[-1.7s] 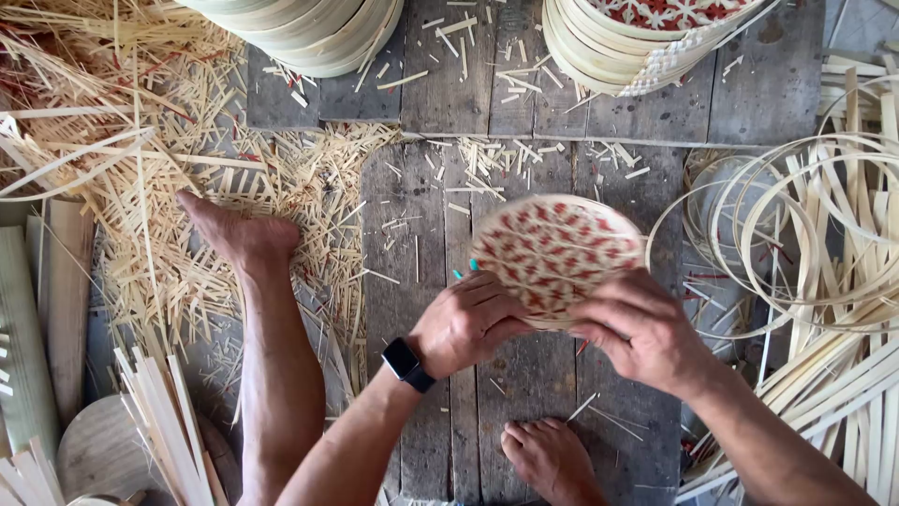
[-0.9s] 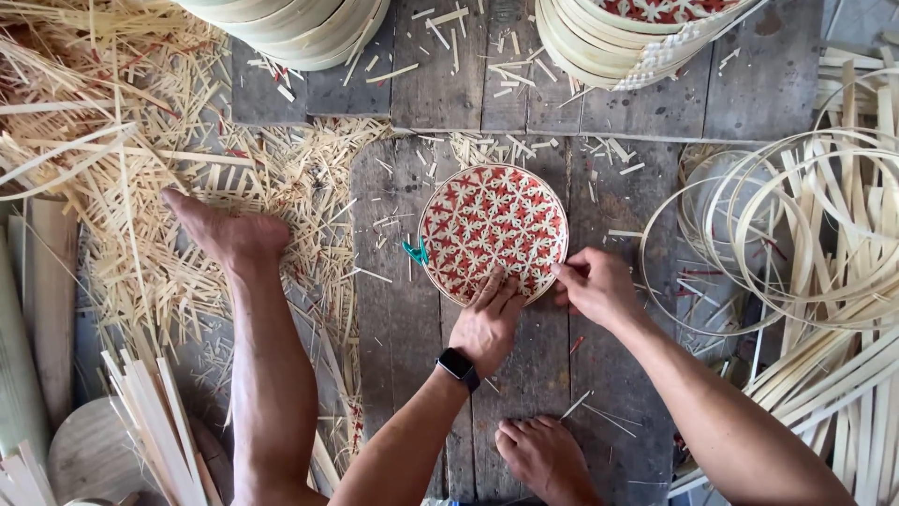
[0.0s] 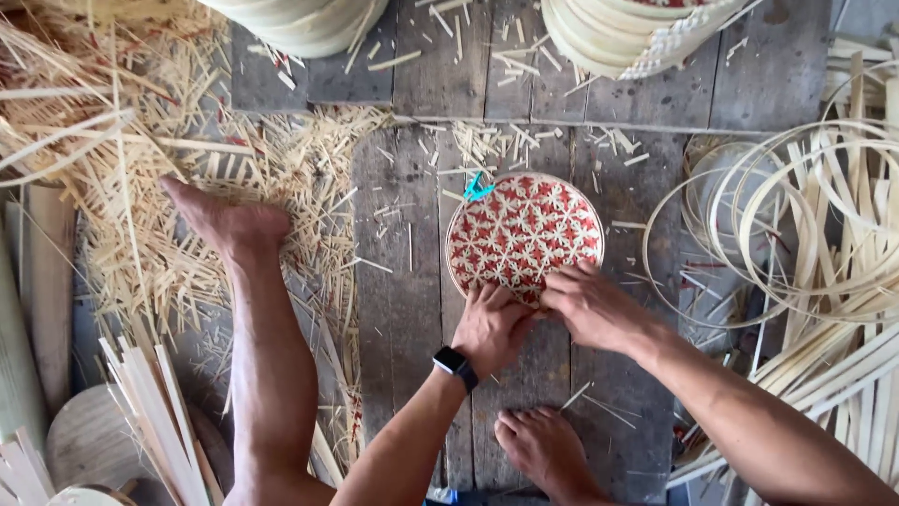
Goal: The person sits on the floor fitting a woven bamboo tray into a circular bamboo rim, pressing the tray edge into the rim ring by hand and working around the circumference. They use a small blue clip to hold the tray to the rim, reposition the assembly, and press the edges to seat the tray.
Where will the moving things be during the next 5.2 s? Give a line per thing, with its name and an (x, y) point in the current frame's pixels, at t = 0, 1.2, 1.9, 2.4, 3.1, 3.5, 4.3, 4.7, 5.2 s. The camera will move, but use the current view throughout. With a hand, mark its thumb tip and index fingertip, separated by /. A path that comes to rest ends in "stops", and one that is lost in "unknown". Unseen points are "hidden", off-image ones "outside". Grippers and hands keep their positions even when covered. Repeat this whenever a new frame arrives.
red-patterned woven bamboo tray: (524, 240) (522, 252) (505, 260) (497, 264) (510, 266) (520, 262) (517, 276) (538, 281) (517, 262)
small blue clip: (478, 188) (500, 174) (534, 191) (530, 197) (586, 191) (615, 188) stops
left hand: (531, 321)/(528, 313) (503, 323)/(497, 313) (448, 258)/(432, 265) (464, 195)/(461, 190) (479, 200)/(476, 188) (484, 199)/(481, 194) (454, 285)/(446, 279) (530, 321)/(457, 271) (509, 341)/(533, 328)
right hand: (574, 309)/(561, 310) (557, 331)/(559, 283) (581, 242)/(589, 268) (543, 227)/(561, 194) (522, 190)/(546, 159) (507, 186)/(529, 182) (588, 276)/(594, 266) (612, 290)/(609, 287) (583, 320)/(575, 305)

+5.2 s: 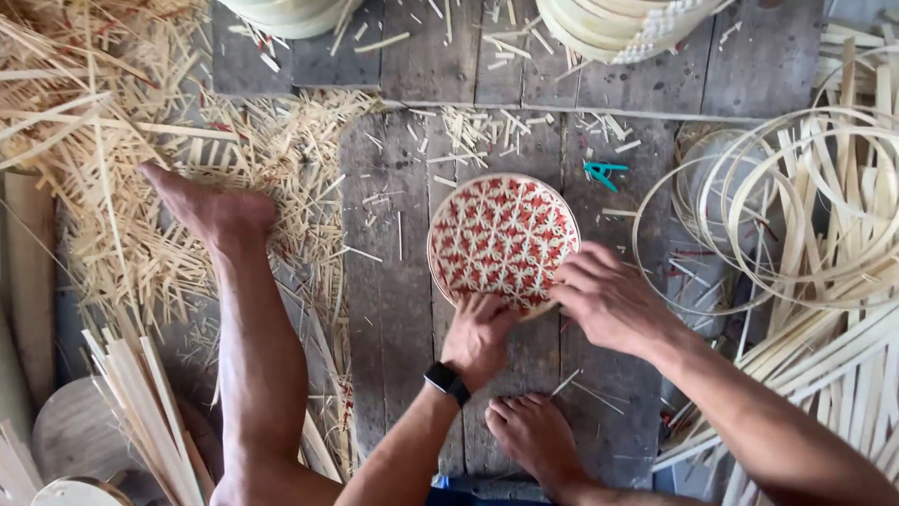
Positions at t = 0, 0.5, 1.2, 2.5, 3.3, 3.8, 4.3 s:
red-patterned woven bamboo tray: (503, 246) (512, 248) (534, 234) (531, 249) (529, 268) (608, 285) hidden
left hand: (496, 325)/(519, 312) (516, 326)/(510, 321) (521, 304)/(516, 297) (464, 247)/(446, 223) (502, 198)/(489, 190) (474, 218)/(455, 196) unknown
right hand: (568, 303)/(560, 288) (574, 307)/(563, 307) (549, 307)/(552, 293) (592, 232)/(613, 240) (586, 246)/(603, 248) (652, 260)/(666, 243) outside

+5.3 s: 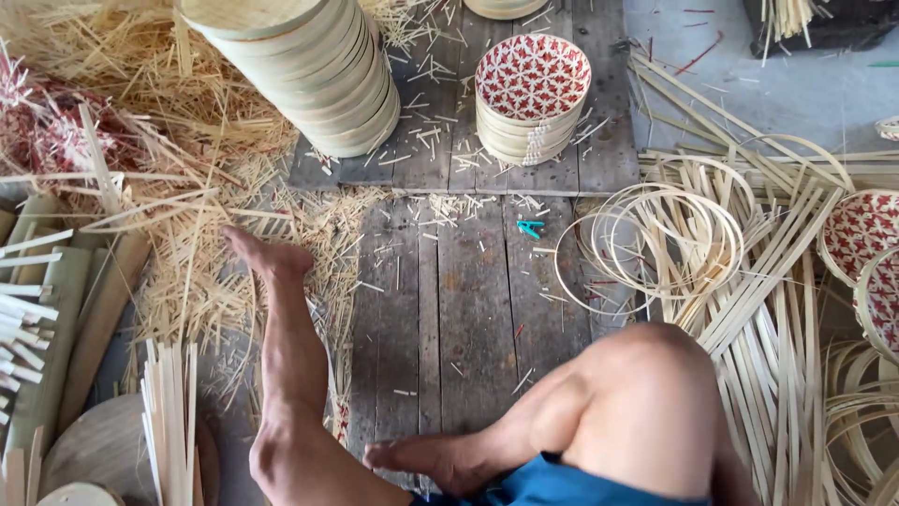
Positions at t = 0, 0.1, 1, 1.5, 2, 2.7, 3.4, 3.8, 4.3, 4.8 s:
small blue clip: (530, 228) (530, 228) (530, 228) (530, 228) (530, 228) (530, 228) (502, 217) (485, 244) (472, 236) (439, 238)
red-patterned woven bamboo tray: (532, 77) (532, 77) (516, 77) (429, 256) (436, 309) (452, 294) (452, 294) (453, 287) (453, 294) (452, 298)
thin bamboo rim ring: hidden hidden hidden hidden (628, 246) (554, 177) (430, 253) (440, 266) stops
left hand: (247, 281)/(208, 311) (256, 274)/(218, 303) (213, 192)/(218, 215) (338, 310)/(330, 304) (390, 318)/(387, 310) (488, 254)/(482, 227) (401, 229)/(401, 224) (421, 231)/(422, 223) stops
right hand: (659, 409)/(654, 400) (686, 392)/(682, 382) (543, 120)/(538, 118) (464, 292)/(455, 287) (621, 284)/(636, 263) (537, 233)/(538, 230) (493, 212)/(496, 201) (467, 232)/(476, 226) (459, 225)/(467, 208) (452, 227)/(439, 222)

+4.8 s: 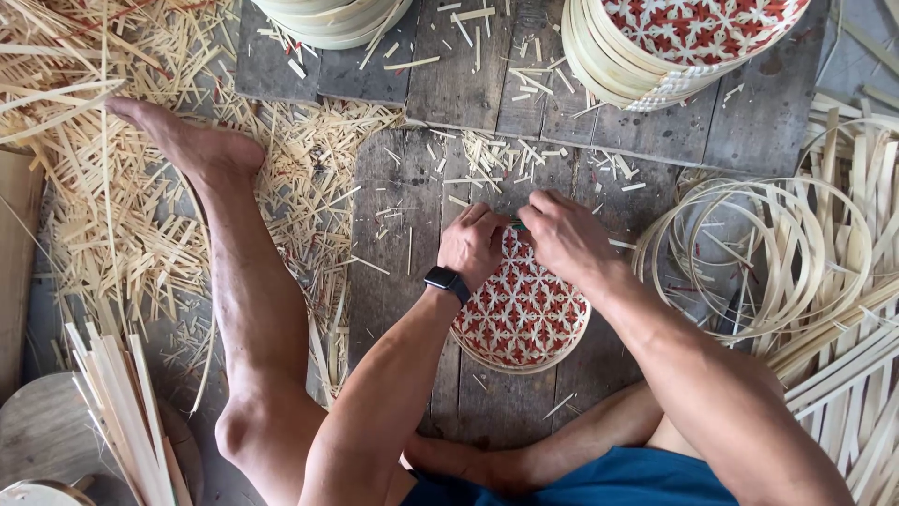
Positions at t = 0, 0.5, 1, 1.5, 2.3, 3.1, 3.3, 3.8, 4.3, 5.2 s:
small blue clip: (517, 224) (523, 240) (527, 238) (531, 232) (477, 245) (478, 237) (462, 246) (447, 254) stops
left hand: (499, 229)/(506, 221) (483, 406)/(483, 369) (488, 377)/(481, 357) (491, 373)/(485, 352) (484, 374)/(483, 362) (487, 371)/(481, 357) (484, 372)/(482, 351) (493, 367)/(477, 354) stops
right hand: (547, 232)/(528, 218) (541, 389)/(549, 380) (546, 380)/(552, 379) (539, 368)/(549, 363) (540, 372)/(540, 373) (536, 375)/(529, 370) (566, 352)/(556, 364) (520, 224)/(513, 231) (470, 239)/(484, 234) (556, 247)/(569, 251)

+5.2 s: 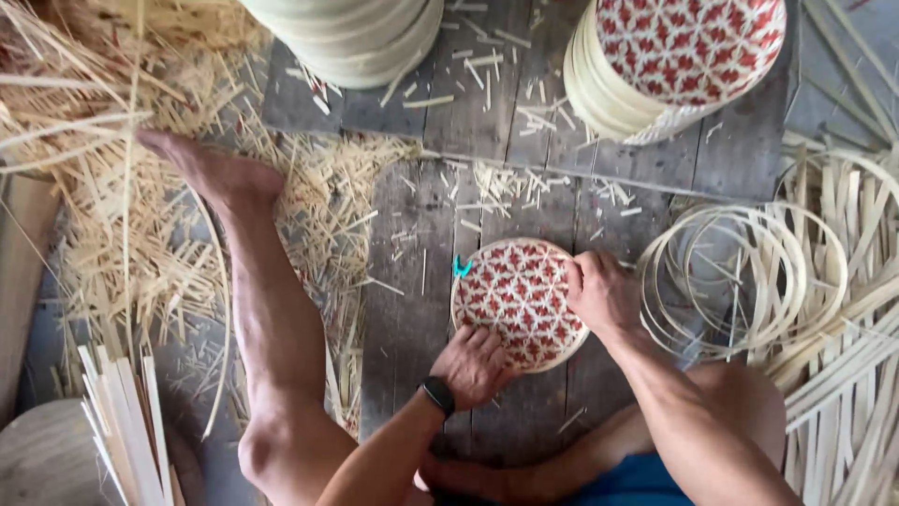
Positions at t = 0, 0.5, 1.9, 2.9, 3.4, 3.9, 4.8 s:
small blue clip: (461, 267) (458, 261) (458, 263) (453, 263) (455, 266) (457, 264) (443, 282)
left hand: (513, 373)/(495, 361) (513, 369)/(499, 351) (502, 370)/(497, 347) (496, 368)/(499, 351) (497, 363)/(488, 356) (495, 365)/(493, 351) (494, 360)/(489, 343)
right hand: (566, 258)/(577, 262) (583, 285)/(597, 301) (557, 359)/(548, 352) (507, 369)/(511, 345) (522, 361)/(527, 362) (541, 362)/(530, 361) (560, 345)/(546, 347)

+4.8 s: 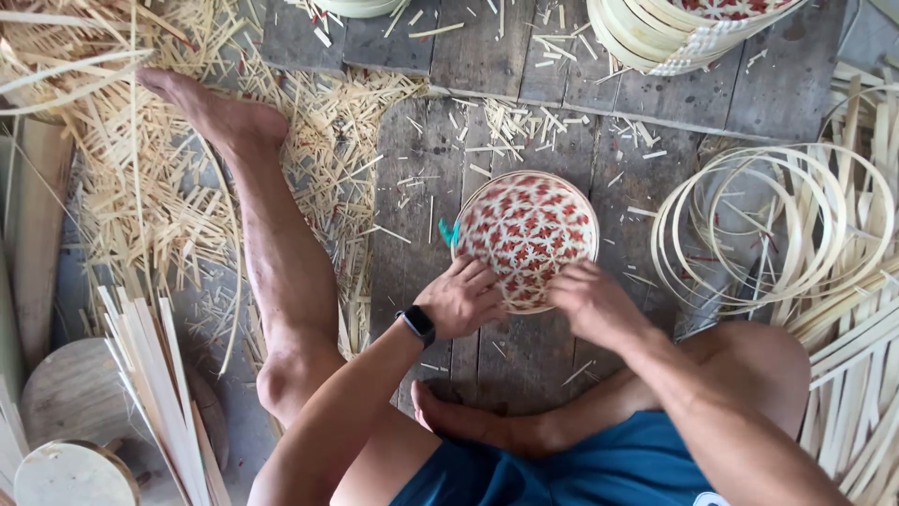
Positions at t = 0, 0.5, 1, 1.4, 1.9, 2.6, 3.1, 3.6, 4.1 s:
small blue clip: (448, 232) (448, 249) (451, 252) (451, 253) (447, 246) (449, 250) (450, 220) (446, 230) (465, 254)
red-patterned woven bamboo tray: (525, 242) (526, 227) (528, 231) (530, 232) (531, 228) (528, 230) (535, 211) (536, 231) (545, 237)
thin bamboo rim ring: (525, 242) (526, 227) (528, 231) (530, 232) (531, 228) (528, 230) (535, 211) (536, 231) (545, 237)
left hand: (498, 313)/(493, 295) (512, 304)/(500, 294) (510, 300)/(501, 290) (488, 299)/(506, 288) (492, 281)/(504, 272) (485, 291)/(501, 283) (506, 295)/(520, 281) (521, 300)/(522, 284) (489, 274)/(477, 276)
right hand: (567, 299)/(553, 301) (534, 303)/(537, 304) (534, 307)/(537, 305) (543, 280)/(535, 277) (530, 279)/(541, 278) (529, 297)/(535, 288) (543, 296)/(547, 286) (548, 299)/(555, 285) (529, 314)/(538, 299)

